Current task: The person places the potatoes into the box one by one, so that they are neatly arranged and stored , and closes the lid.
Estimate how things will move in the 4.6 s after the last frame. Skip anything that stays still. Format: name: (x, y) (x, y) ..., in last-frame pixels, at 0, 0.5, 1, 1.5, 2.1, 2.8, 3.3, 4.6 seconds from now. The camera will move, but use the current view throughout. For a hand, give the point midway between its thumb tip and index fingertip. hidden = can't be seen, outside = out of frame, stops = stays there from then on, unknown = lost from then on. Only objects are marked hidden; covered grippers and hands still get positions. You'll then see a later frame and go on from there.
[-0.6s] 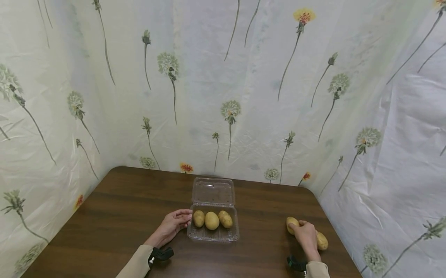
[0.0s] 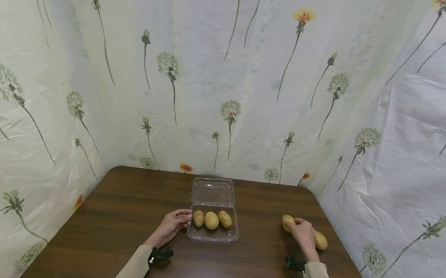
yellow potato: (288, 222) (284, 219) (277, 215) (268, 213) (257, 209) (241, 207) (232, 207) (208, 221)
right hand: (296, 217) (291, 214) (284, 211) (276, 208) (266, 205) (250, 204) (241, 205) (217, 217)

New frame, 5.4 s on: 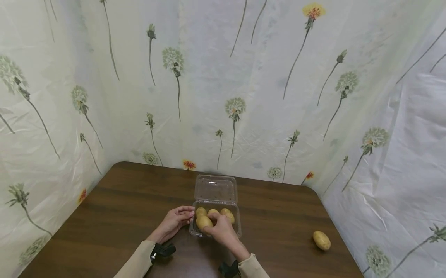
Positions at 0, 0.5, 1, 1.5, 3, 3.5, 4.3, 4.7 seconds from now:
right hand: (215, 220) (213, 221) (213, 222) (214, 223) (217, 222) (217, 219) (222, 216) (229, 212)

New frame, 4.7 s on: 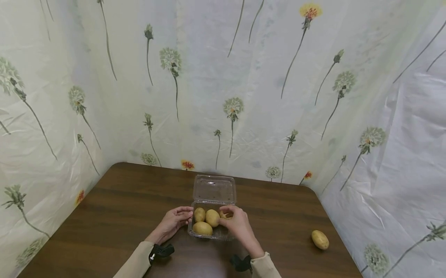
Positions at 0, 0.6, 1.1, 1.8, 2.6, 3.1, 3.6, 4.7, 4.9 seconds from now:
right hand: (227, 212) (239, 209) (252, 212) (274, 215) (295, 217) (309, 216) (318, 219) (325, 227) (325, 228)

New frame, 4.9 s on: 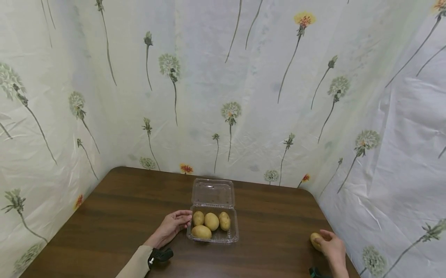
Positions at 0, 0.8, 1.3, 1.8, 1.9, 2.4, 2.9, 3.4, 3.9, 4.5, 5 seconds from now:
yellow potato: (317, 241) (316, 240) (313, 236) (302, 229) (298, 227) (284, 220) (268, 217) (254, 215) (240, 215) (231, 217) (224, 222)
right hand: (323, 230) (322, 232) (318, 229) (307, 222) (304, 221) (290, 216) (274, 212) (261, 210) (247, 210) (238, 212) (231, 217)

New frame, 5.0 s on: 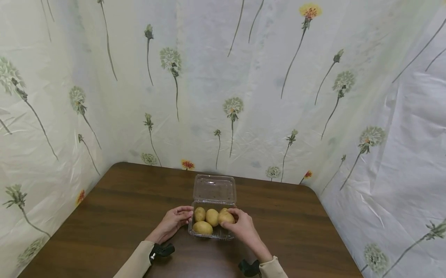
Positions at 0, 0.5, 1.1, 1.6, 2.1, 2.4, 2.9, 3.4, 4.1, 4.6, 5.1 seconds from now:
yellow potato: (226, 219) (221, 224) (220, 226) (221, 226) stops
right hand: (233, 214) (228, 219) (228, 221) (229, 221) (229, 222) (230, 223) (230, 223) (230, 223) (230, 222) (232, 220) (234, 214)

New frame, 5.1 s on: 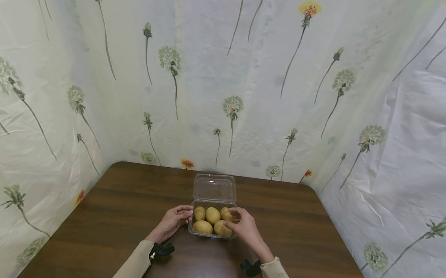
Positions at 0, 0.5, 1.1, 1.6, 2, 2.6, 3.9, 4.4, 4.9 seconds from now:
clear plastic box with hinged lid: (215, 206) (215, 206) (215, 206) (215, 206) (215, 206) (214, 204) (215, 207) (214, 216) (213, 218)
left hand: (202, 207) (202, 207) (200, 198) (198, 186) (199, 183) (201, 182) (204, 182) (205, 193) (201, 204)
right hand: (234, 213) (240, 204) (251, 193) (255, 187) (255, 186) (256, 185) (253, 186) (246, 198) (245, 211)

